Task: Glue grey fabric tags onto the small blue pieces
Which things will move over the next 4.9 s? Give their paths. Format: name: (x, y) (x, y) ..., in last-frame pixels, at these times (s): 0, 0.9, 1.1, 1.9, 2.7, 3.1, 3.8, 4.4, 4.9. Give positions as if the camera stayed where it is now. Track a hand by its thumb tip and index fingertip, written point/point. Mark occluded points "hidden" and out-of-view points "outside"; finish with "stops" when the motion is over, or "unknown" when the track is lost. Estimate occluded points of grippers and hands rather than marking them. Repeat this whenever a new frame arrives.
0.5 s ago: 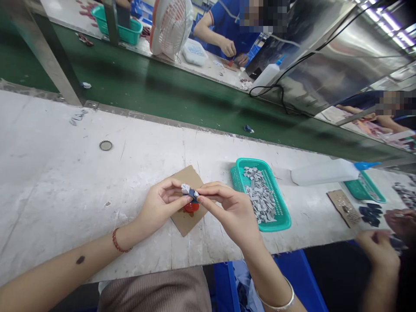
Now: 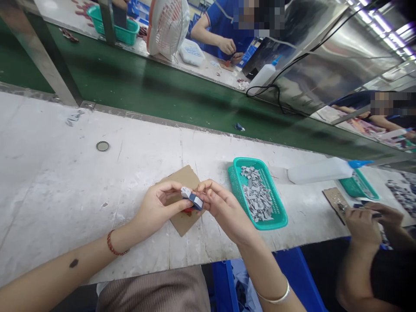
small blue and grey piece: (192, 198) (147, 158) (140, 120) (115, 99) stops
small blue and grey piece: (240, 127) (240, 127) (240, 127) (236, 119) (196, 156) (170, 176) (176, 182) (184, 196) (185, 200)
grey fabric tag: (198, 202) (166, 159) hidden hidden hidden hidden hidden hidden hidden
grey fabric tag: hidden hidden (252, 169) (265, 194) (230, 199) (194, 204) (200, 201) (192, 196) (190, 201)
left hand: (194, 201)/(190, 196) (176, 161)/(171, 151) (166, 123)/(160, 113) (218, 123)/(222, 119) (187, 154)/(185, 152) (177, 175)/(175, 172) (182, 185)/(182, 182) (190, 199)/(188, 195) (191, 203)/(190, 197)
right hand: (203, 191)/(198, 196) (252, 176)/(244, 175) (252, 175)/(247, 176) (267, 193)/(261, 194) (234, 202)/(229, 196) (199, 206)/(193, 203) (201, 202)/(198, 200) (194, 198)/(193, 193) (192, 202)/(191, 203)

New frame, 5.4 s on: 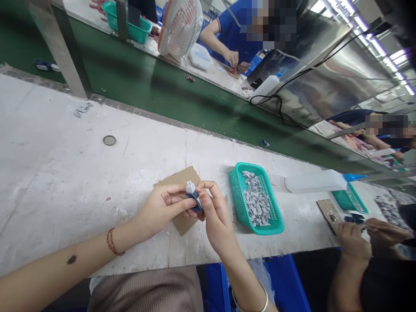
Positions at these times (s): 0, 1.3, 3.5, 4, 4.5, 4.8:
small blue and grey piece: (194, 198) (176, 103) (116, 83) stops
small blue and grey piece: (265, 143) (265, 143) (162, 172) (170, 180) (183, 177) (181, 178)
grey fabric tag: hidden (246, 182) hidden (201, 202) (194, 205) (208, 190)
left hand: (201, 199)/(202, 198) (174, 111)/(170, 106) (167, 173)/(160, 170) (180, 183)/(178, 181) (193, 180)/(189, 176) (190, 181)/(187, 179)
right hand: (200, 190)/(196, 192) (248, 184)/(243, 188) unknown

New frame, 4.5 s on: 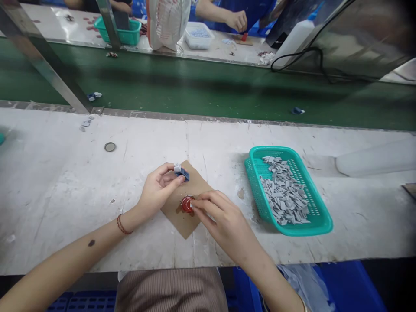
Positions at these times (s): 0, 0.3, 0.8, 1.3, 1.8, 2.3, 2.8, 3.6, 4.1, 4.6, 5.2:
small blue and grey piece: (182, 173) (180, 175) (181, 177) (179, 177) (180, 179) (165, 163) (151, 105) (135, 105) stops
small blue and grey piece: (298, 111) (298, 111) (298, 111) (298, 111) (298, 111) (298, 111) (298, 111) (286, 73) (174, 80) (125, 165) (168, 188)
grey fabric tag: (190, 204) (202, 186) (181, 177) (177, 176) (179, 180) (174, 161) hidden hidden hidden hidden hidden
grey fabric tag: hidden hidden hidden hidden hidden hidden (275, 157) (293, 181) (246, 185) (206, 189) (210, 191)
left hand: (185, 176)/(183, 172) (181, 178)/(179, 176) (180, 182)/(178, 178) (181, 181)/(178, 178) (179, 179)/(179, 177) (183, 160)/(183, 156) (163, 103)/(161, 99) (243, 107)/(245, 100) (185, 127)/(193, 127) (158, 171)/(161, 166) (174, 192)/(169, 189)
right hand: (196, 205)/(188, 205) (201, 187)/(199, 184) (183, 178)/(182, 175) (183, 179)/(180, 178) (174, 168)/(169, 171) (207, 161)/(192, 157) (280, 162)/(270, 165) (309, 191)/(290, 184) unknown

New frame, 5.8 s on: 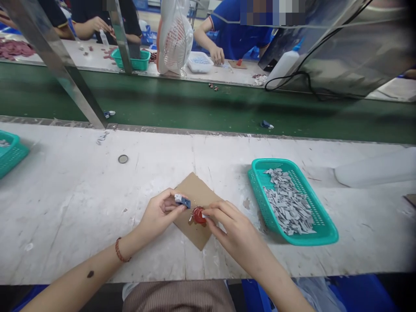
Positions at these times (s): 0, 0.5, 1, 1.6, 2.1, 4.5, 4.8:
small blue and grey piece: (183, 201) (182, 205) (176, 200) (175, 203) (165, 196) (145, 115) (145, 115)
small blue and grey piece: (267, 126) (267, 126) (267, 126) (267, 126) (267, 126) (164, 207) (171, 216)
grey fabric tag: (203, 215) (195, 204) (185, 200) (185, 205) hidden hidden hidden
left hand: (185, 204)/(184, 202) (186, 206)/(185, 201) (183, 205)/(181, 199) (184, 207)/(181, 201) (181, 209)/(178, 198) (167, 201)/(168, 197) (170, 213)/(170, 203)
right hand: (209, 216)/(200, 217) (201, 204)/(196, 204) (189, 201)/(184, 201) (187, 193)/(182, 194) (170, 192)/(173, 189) unknown

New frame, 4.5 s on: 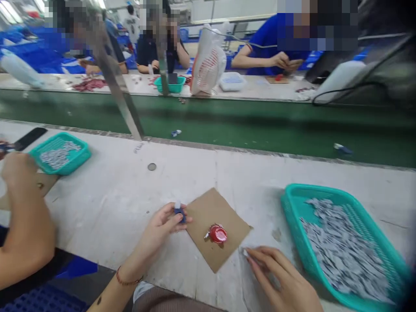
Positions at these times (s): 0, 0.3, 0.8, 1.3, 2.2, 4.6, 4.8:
small blue and grey piece: (179, 213) (184, 223) (194, 231) (194, 235) (186, 233) (195, 130) (195, 130)
small blue and grey piece: (343, 149) (343, 149) (343, 149) (343, 149) (343, 149) (343, 149) (280, 113)
grey fabric tag: hidden (223, 236) (221, 235) (202, 230) (197, 233) hidden hidden
left hand: (184, 211)/(186, 208) (185, 223)/(187, 214) (195, 233)/(195, 224) (198, 234)/(198, 225) (193, 233)/(196, 226) (228, 139)/(240, 133) (234, 139)/(239, 137)

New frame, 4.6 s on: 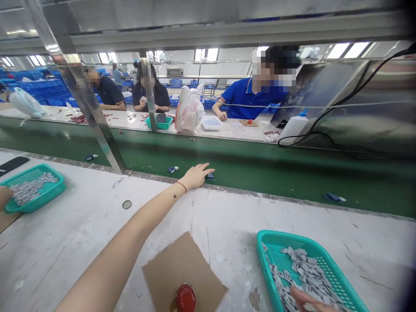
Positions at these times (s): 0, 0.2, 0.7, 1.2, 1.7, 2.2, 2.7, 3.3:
small blue and grey piece: (211, 177) (207, 175) (174, 205) (142, 269) (149, 294) (153, 295) (149, 287) (153, 311)
grey fabric tag: hidden hidden hidden hidden (179, 305) (176, 301) (179, 299) (160, 307)
left hand: (201, 176)/(212, 171) (206, 177)/(211, 175) (176, 208)/(184, 199) (147, 274)/(149, 268) (151, 301)/(159, 291) (151, 300)/(160, 291) (150, 294)/(157, 283) outside

